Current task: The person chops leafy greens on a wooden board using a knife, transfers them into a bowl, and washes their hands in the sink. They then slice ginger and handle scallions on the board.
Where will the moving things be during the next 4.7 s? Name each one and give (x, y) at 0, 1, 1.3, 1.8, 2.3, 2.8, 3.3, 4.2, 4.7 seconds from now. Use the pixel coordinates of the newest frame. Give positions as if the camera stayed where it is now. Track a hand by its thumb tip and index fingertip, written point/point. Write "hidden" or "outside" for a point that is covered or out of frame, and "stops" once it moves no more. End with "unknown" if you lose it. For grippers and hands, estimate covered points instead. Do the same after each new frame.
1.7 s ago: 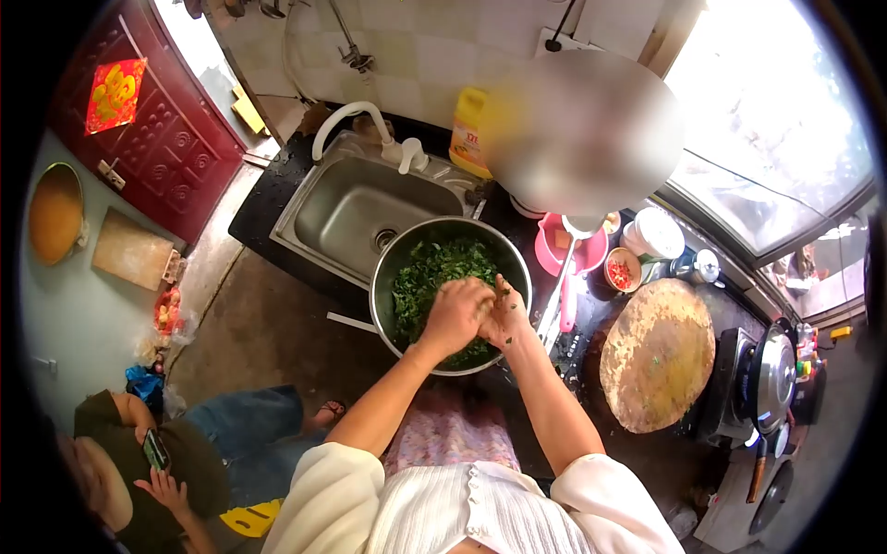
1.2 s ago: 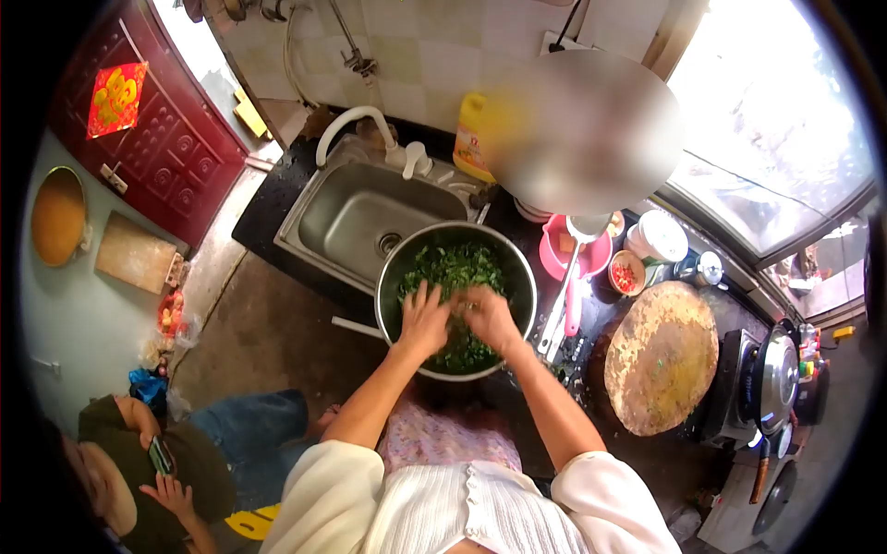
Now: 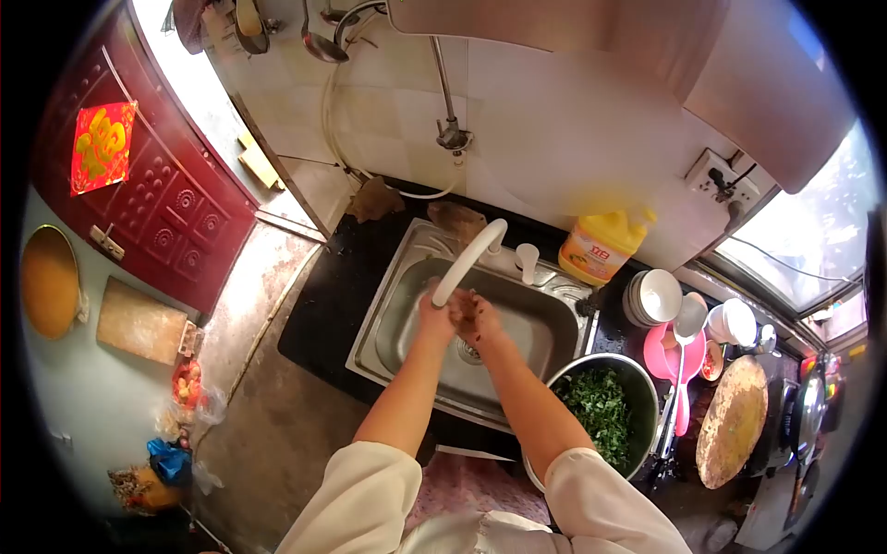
steel cleaver with black handle: (669, 433) (669, 433) (669, 433) (669, 433) (669, 433) (669, 433) (669, 433) (669, 433) (687, 431)
peeled piece of ginger: hidden hidden hidden hidden hidden (712, 314) (707, 311) (740, 450) (743, 451)
left hand: (442, 290)/(449, 294) (420, 276)/(431, 274) (434, 288)/(448, 287) (453, 333)/(451, 324) (483, 329)/(476, 317) (682, 418)/(688, 395) (687, 419)/(691, 389) (668, 478)/(665, 462) (681, 479)/(678, 465)
right hand: (470, 293)/(454, 291) (419, 288)/(417, 276) (436, 285)/(430, 279) (515, 313)/(522, 283) (578, 334)/(578, 327) (720, 334)/(718, 332) (700, 322)/(700, 312) (741, 446)/(731, 456) (738, 455)/(741, 450)

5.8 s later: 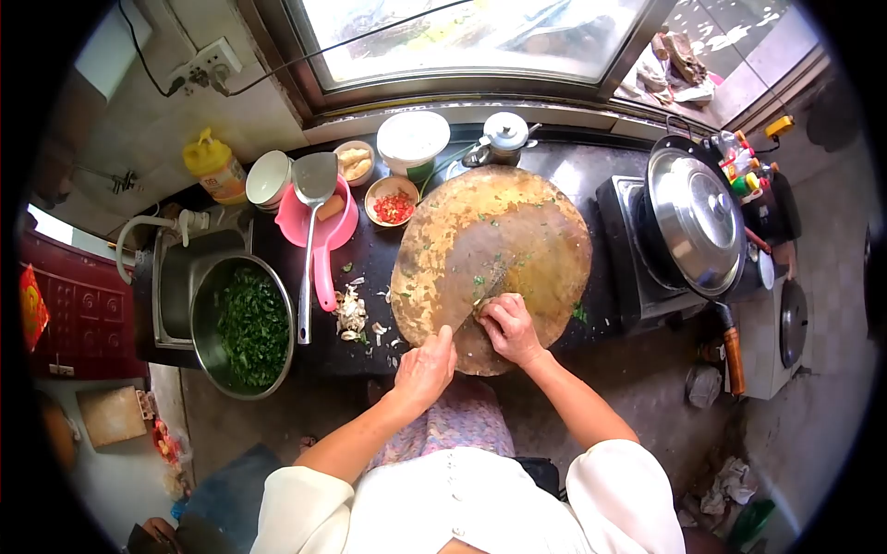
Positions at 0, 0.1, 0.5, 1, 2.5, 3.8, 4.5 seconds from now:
steel cleaver with black handle: (474, 305) (469, 306) (476, 306) (484, 299) (436, 269) (431, 261) (431, 261)
peeled piece of ginger: (484, 307) (482, 309) (483, 310) (484, 312) (465, 311) (489, 325) (489, 325)
yellow ginger slices: hidden hidden (471, 301) (471, 301) hidden (521, 297) (472, 323)
left hand: (449, 349)/(442, 342) (448, 353)/(440, 346) (453, 346)/(445, 342) (460, 347)/(452, 341) (422, 320)/(408, 303) (475, 320)/(470, 303) (469, 284)/(482, 299)
right hand: (486, 318)/(486, 312) (486, 319)/(486, 314) (488, 318)/(488, 312) (487, 318)/(488, 314) (469, 316)/(464, 309) (517, 303)/(523, 304) (530, 297)/(530, 284)

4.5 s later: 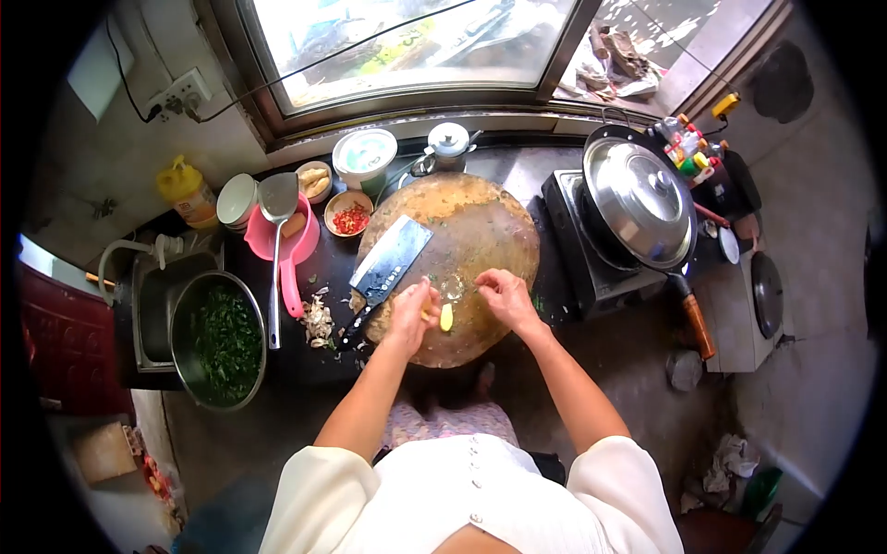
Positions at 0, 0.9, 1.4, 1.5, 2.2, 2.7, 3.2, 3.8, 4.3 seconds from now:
yellow ginger slices: (428, 317) (489, 294) (545, 231) (559, 218) hidden hidden hidden hidden hidden
domed steel wok lid: (639, 199) (639, 199) (642, 199) (643, 197) (653, 194) (637, 188) (561, 150) stops
left hand: (421, 280)/(435, 293) (478, 280)/(494, 280) (537, 206)/(555, 220) (548, 189)/(569, 206) (548, 201)/(567, 205) (456, 265)/(479, 266) (357, 338)/(366, 338) (324, 350)/(332, 349) (341, 345)/(350, 345)
right hand: (480, 287)/(478, 275) (510, 293)/(512, 288) (657, 186)/(661, 172) (660, 182)/(663, 169) (669, 178)/(671, 168) (635, 142)/(641, 137) (391, 192)/(395, 189) (391, 186)/(399, 182) (401, 155)/(413, 145)

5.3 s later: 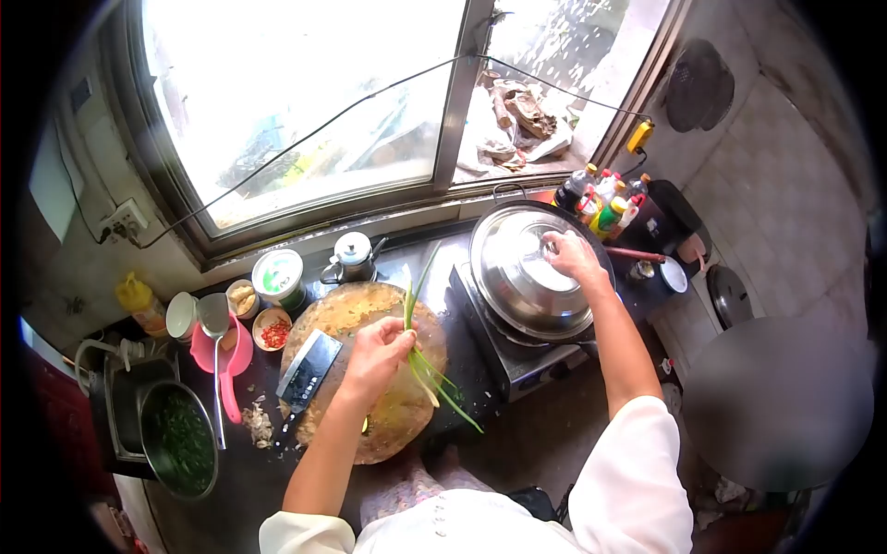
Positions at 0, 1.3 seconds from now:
domed steel wok lid: (534, 269) (551, 297)
left hand: (413, 333)/(416, 328) (431, 408)/(433, 399)
right hand: (549, 256)/(550, 239) (515, 308)/(516, 304)

